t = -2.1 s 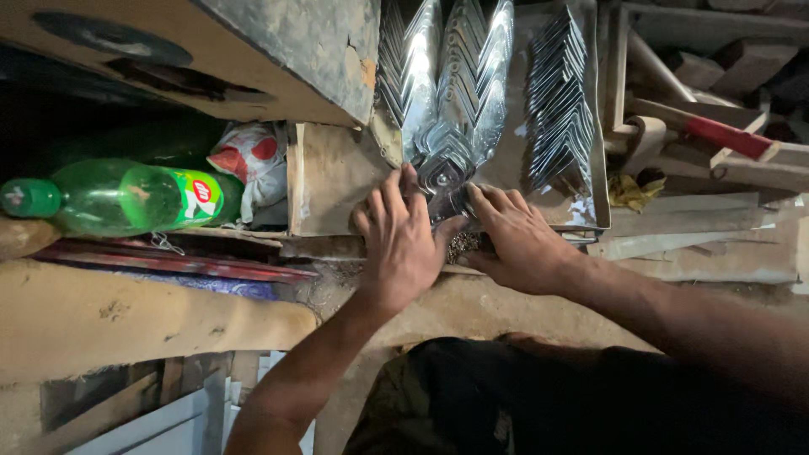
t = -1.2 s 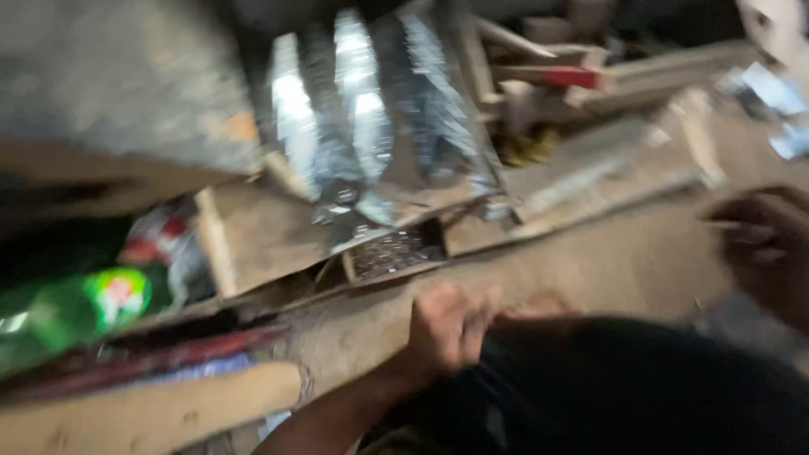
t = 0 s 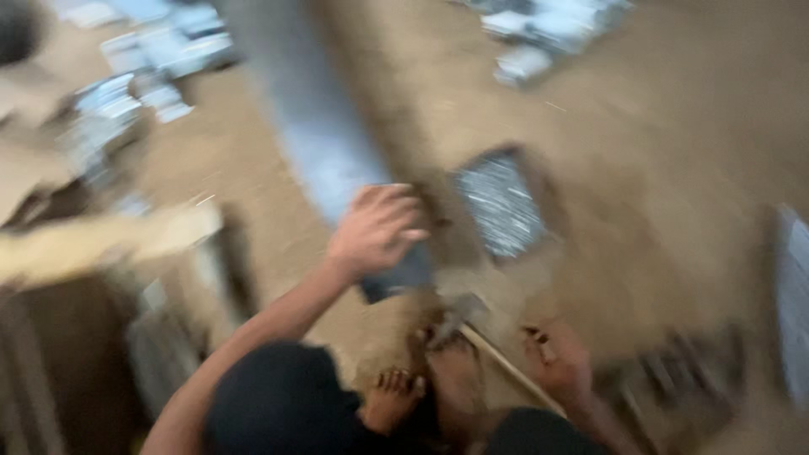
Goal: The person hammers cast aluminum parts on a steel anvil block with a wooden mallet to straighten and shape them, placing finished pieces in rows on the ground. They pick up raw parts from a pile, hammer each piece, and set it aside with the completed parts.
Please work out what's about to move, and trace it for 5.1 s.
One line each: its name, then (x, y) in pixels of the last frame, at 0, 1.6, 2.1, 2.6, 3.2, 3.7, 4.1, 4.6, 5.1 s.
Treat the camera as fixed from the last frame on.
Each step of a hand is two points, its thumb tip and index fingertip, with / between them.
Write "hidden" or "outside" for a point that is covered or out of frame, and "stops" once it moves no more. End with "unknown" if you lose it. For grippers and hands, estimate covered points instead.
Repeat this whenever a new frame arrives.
long dark steel rail: (310, 114) (310, 114) (310, 114) (310, 114) outside outside outside outside outside
heap of shiny tubular metal fittings: (164, 51) outside (82, 1) outside outside stops
left hand: (417, 235)/(411, 218) (161, 32)/outside (64, 18)/outside (52, 17)/(62, 0) outside outside outside (270, 2)/(295, 44) outside
right hand: (527, 333)/(530, 320) outside unknown

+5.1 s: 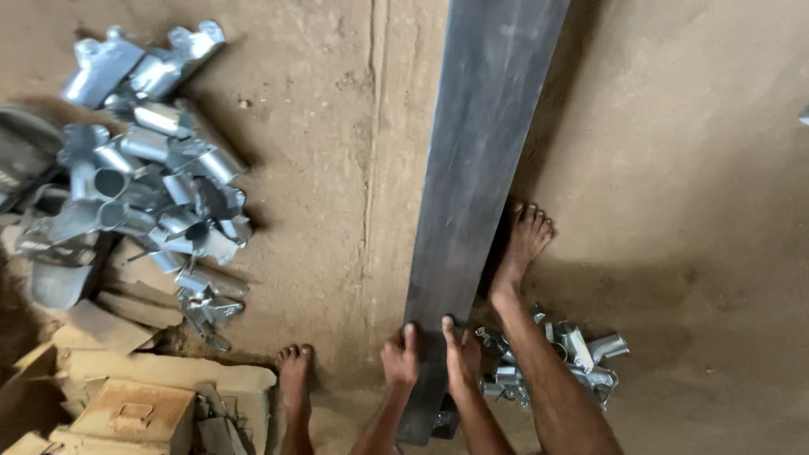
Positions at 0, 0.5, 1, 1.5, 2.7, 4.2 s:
long dark steel rail: (470, 171) (459, 255) (448, 342) (419, 400) (388, 371) (379, 380)
left hand: (410, 313)/(405, 315) (420, 307)/(416, 303) (418, 320)/(415, 309) (434, 409)/(424, 395) (340, 395)/(357, 384) (336, 374)/(346, 360)
right hand: (518, 213)/(529, 176) (440, 289)/(500, 273) (416, 315)/(471, 296) (395, 453)/(431, 422) (413, 445)/(421, 438) (527, 452)/outside

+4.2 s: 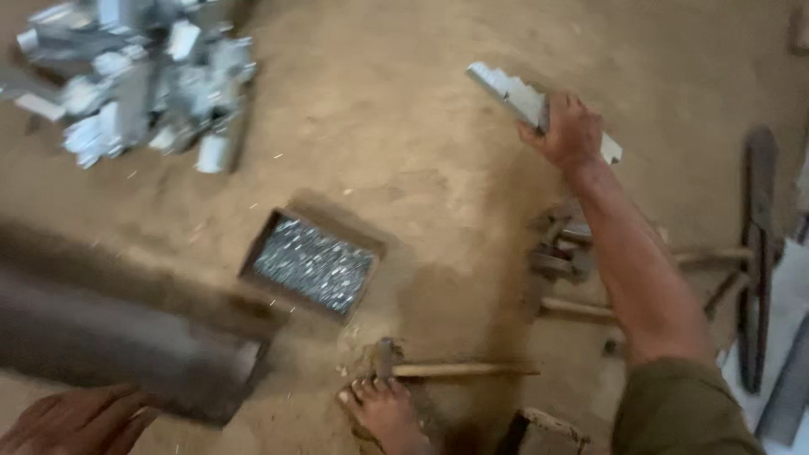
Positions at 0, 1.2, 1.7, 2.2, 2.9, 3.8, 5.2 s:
long dark steel rail: (114, 344) (89, 353) stops
nested stack of folded metal pieces: (537, 111) outside outside stops
wooden mallet: hidden hidden hidden hidden hidden (353, 262) (291, 338)
folded silver metal piece: hidden hidden outside outside (122, 401) outside outside
left hand: (148, 418)/(144, 389) outside outside outside (136, 417)/(140, 397) (149, 417)/(108, 407) (161, 404)/(129, 397)
right hand: (513, 120)/(546, 99) (117, 365)/(79, 340) unknown

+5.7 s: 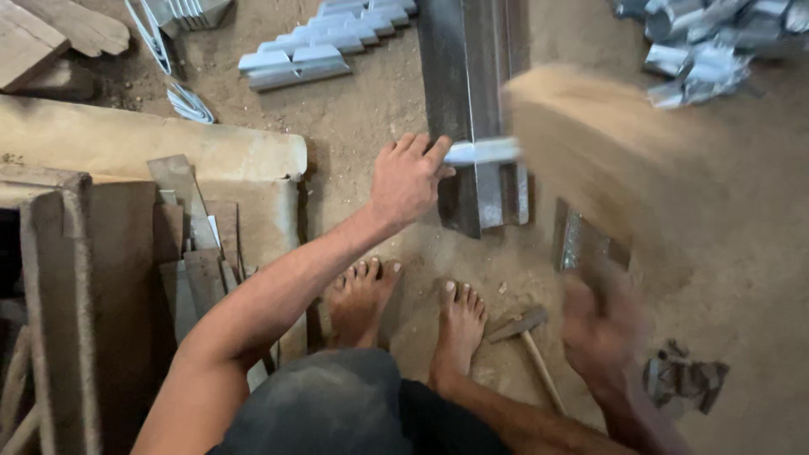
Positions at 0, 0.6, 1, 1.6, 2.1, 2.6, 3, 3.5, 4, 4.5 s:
wooden mallet: (607, 158) (535, 146) (592, 176) (569, 185) (602, 143) (669, 169) (632, 196) (693, 117) (552, 147) (629, 118)
folded silver metal piece: (475, 152) (475, 152) (382, 171) (361, 164) stops
folded silver metal piece: (298, 73) (298, 73) (298, 73) (298, 68) (474, 138) (476, 138) (476, 138) (476, 138) (465, 140) (473, 139)
left hand: (451, 172)/(445, 142) (454, 170)/(448, 144) (356, 178)/(358, 149) (274, 79)/(254, 54) (442, 129)/(442, 137) (451, 158)/(445, 126) stops
right hand: (560, 280)/(560, 277) (536, 260)/(548, 259) (551, 275)/(542, 287) (545, 281)/(538, 297) (566, 259)/(571, 267) (555, 249)/(561, 256) (558, 258)/(562, 267) (578, 267)/(574, 273) (558, 261)/(566, 268) (573, 251)/(565, 259)

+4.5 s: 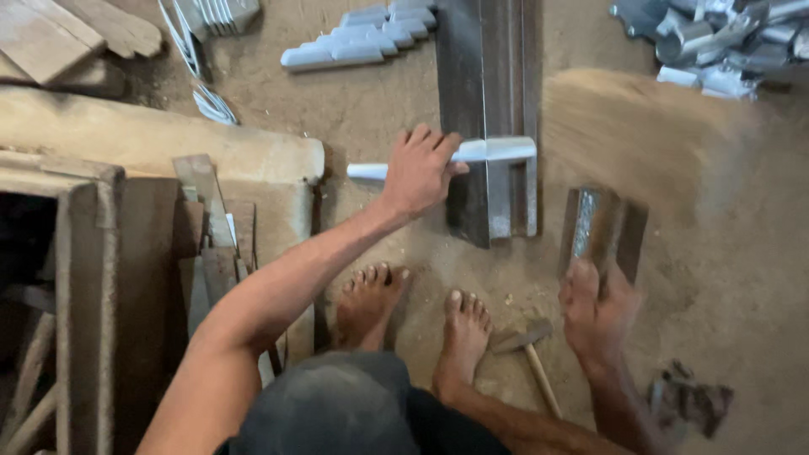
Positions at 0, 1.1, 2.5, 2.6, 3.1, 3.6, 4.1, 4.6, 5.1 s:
wooden mallet: (638, 136) (583, 184) (654, 130) (656, 130) (698, 164) (623, 193) (673, 143) (597, 188) (646, 177)
folded silver metal piece: (485, 150) (383, 131) stops
folded silver metal piece: hidden (349, 53) (497, 144) (495, 147) (497, 149) (482, 159) (483, 160) (482, 161) (412, 206)
left hand: (464, 166)/(457, 141) (300, 67)/(282, 48) (446, 141)/(448, 142) (455, 137)/(459, 140) (464, 178)/(459, 139) (462, 173)/(459, 143) (462, 174)/(460, 143) (461, 174)/(458, 144) (401, 211)/(400, 185)
right hand: (580, 264)/(572, 272) (560, 283)/(551, 298) (595, 248)/(608, 238) (602, 251)/(614, 242) (607, 275)/(611, 277) (589, 289)/(589, 287) (588, 277)/(586, 281) (556, 263)/(568, 273) (585, 286)/(572, 295)

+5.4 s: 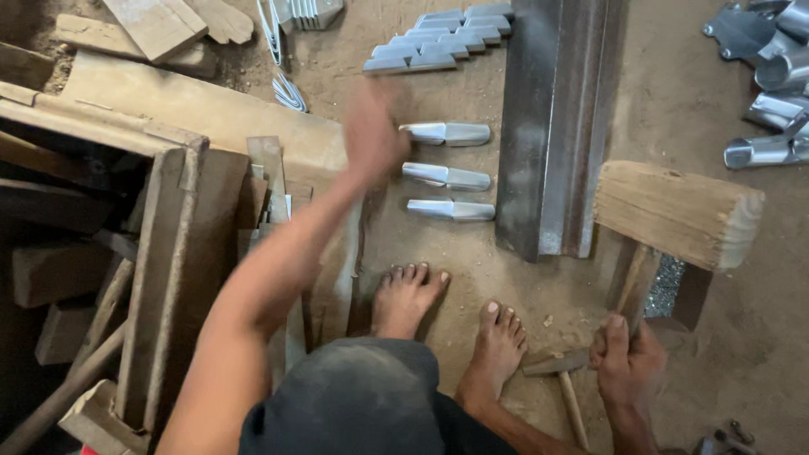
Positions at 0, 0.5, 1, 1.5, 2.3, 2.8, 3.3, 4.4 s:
wooden mallet: (678, 215) (648, 214) (515, 26) (720, 119) (686, 151) (588, 143) outside (748, 238)
folded silver metal piece: (410, 64) (420, 60) (426, 58) (528, 99) (546, 154) (530, 153) (546, 153) (545, 153)
left hand: (406, 124)/(399, 92) (396, 64)/(384, 49) (390, 60)/(374, 64) (459, 112)/(464, 115) (534, 163)/(526, 140) (519, 169)/(518, 140) stops
right hand: (617, 318)/(608, 332) (603, 317)/(597, 333) (540, 151)/(555, 144) (642, 254)/(650, 244) (643, 293)/(668, 277) (622, 284)/(635, 283) (656, 298)/(643, 298) (606, 276)/(619, 284)

